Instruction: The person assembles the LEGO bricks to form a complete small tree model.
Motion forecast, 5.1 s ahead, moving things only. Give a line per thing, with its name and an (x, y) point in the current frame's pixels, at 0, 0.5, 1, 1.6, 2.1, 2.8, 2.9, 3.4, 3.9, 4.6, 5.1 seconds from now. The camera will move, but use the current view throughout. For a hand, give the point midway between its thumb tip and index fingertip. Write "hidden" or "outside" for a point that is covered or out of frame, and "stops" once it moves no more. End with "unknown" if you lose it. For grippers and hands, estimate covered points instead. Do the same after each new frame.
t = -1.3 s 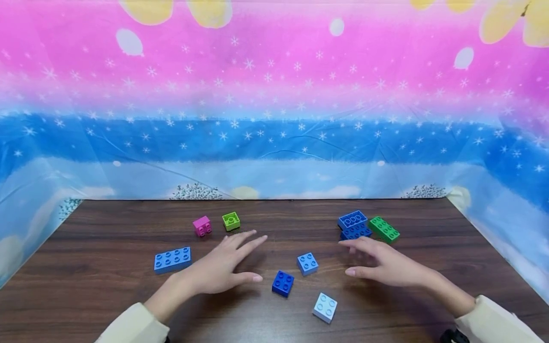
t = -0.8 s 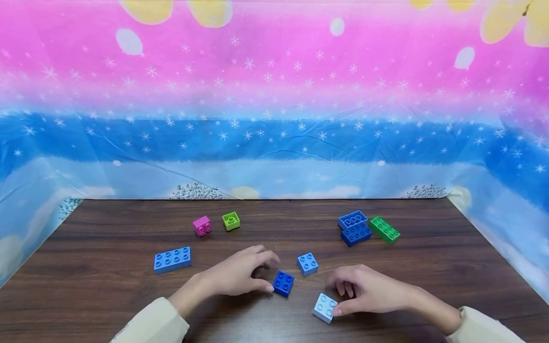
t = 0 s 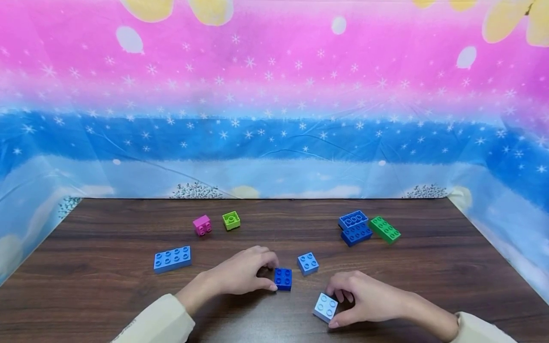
pale blue 2x2 brick: (325, 307) (325, 306) (324, 305) (325, 304) (318, 295) (301, 275) (295, 273) (283, 266) stops
right hand: (322, 304) (323, 302) (323, 301) (323, 299) (315, 290) (298, 269) (293, 268) (282, 263) stops

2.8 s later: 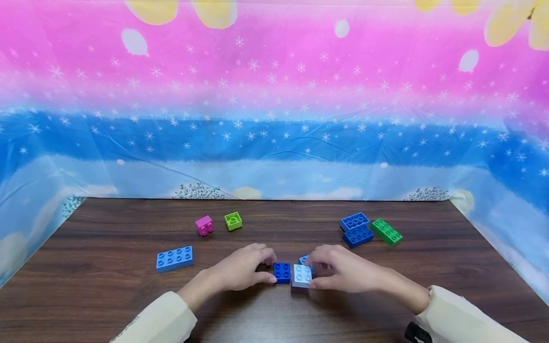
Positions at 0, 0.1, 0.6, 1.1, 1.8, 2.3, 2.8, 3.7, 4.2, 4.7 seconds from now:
pale blue 2x2 brick: (302, 276) (297, 274) (284, 267) stops
right hand: (299, 270) (295, 269) (284, 264) stops

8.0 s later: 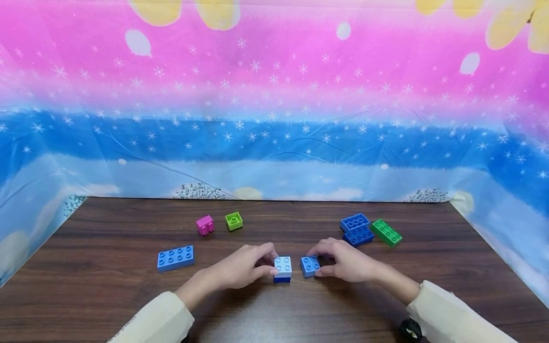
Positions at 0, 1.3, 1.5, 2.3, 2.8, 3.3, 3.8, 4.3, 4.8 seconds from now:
medium blue 2x2 brick: (311, 266) (289, 258) (289, 259) stops
right hand: (304, 260) (284, 253) stops

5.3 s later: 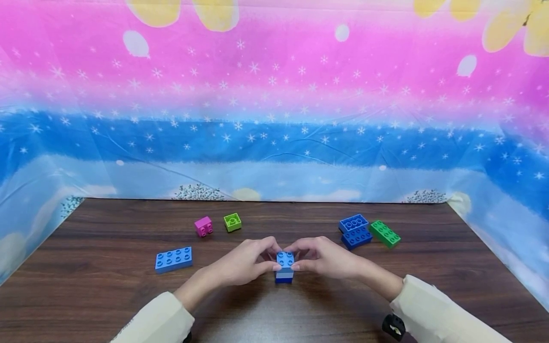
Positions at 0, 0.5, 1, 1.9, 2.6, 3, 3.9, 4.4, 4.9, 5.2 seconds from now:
dark blue 2x4 brick: (357, 239) (357, 239) (357, 239) (357, 238) (356, 238) (357, 239) (335, 244) (309, 252) (302, 254) (301, 254)
right hand: (281, 257) (281, 256) (295, 246) (342, 235) (342, 235) (341, 236) (320, 239) (295, 247) (285, 252) (284, 251)

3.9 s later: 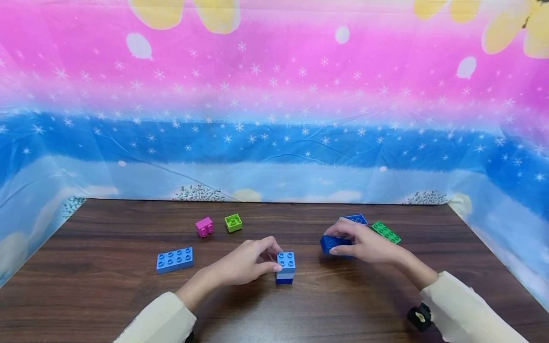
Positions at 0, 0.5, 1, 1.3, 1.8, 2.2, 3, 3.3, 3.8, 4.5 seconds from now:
dark blue 2x4 brick: (335, 245) (310, 252) (303, 255) stops
right hand: (321, 240) (296, 247) (285, 253) stops

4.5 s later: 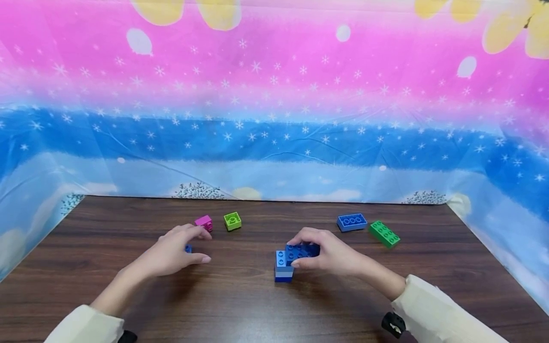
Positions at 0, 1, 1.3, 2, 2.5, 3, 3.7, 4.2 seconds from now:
light blue 2x4 brick: (188, 250) (175, 255) (175, 256) (176, 256) (181, 257) (196, 255) (230, 250) (256, 248)
left hand: (210, 245) (184, 252) (184, 252) (184, 252) (189, 253) (203, 252) (235, 245) (260, 243)

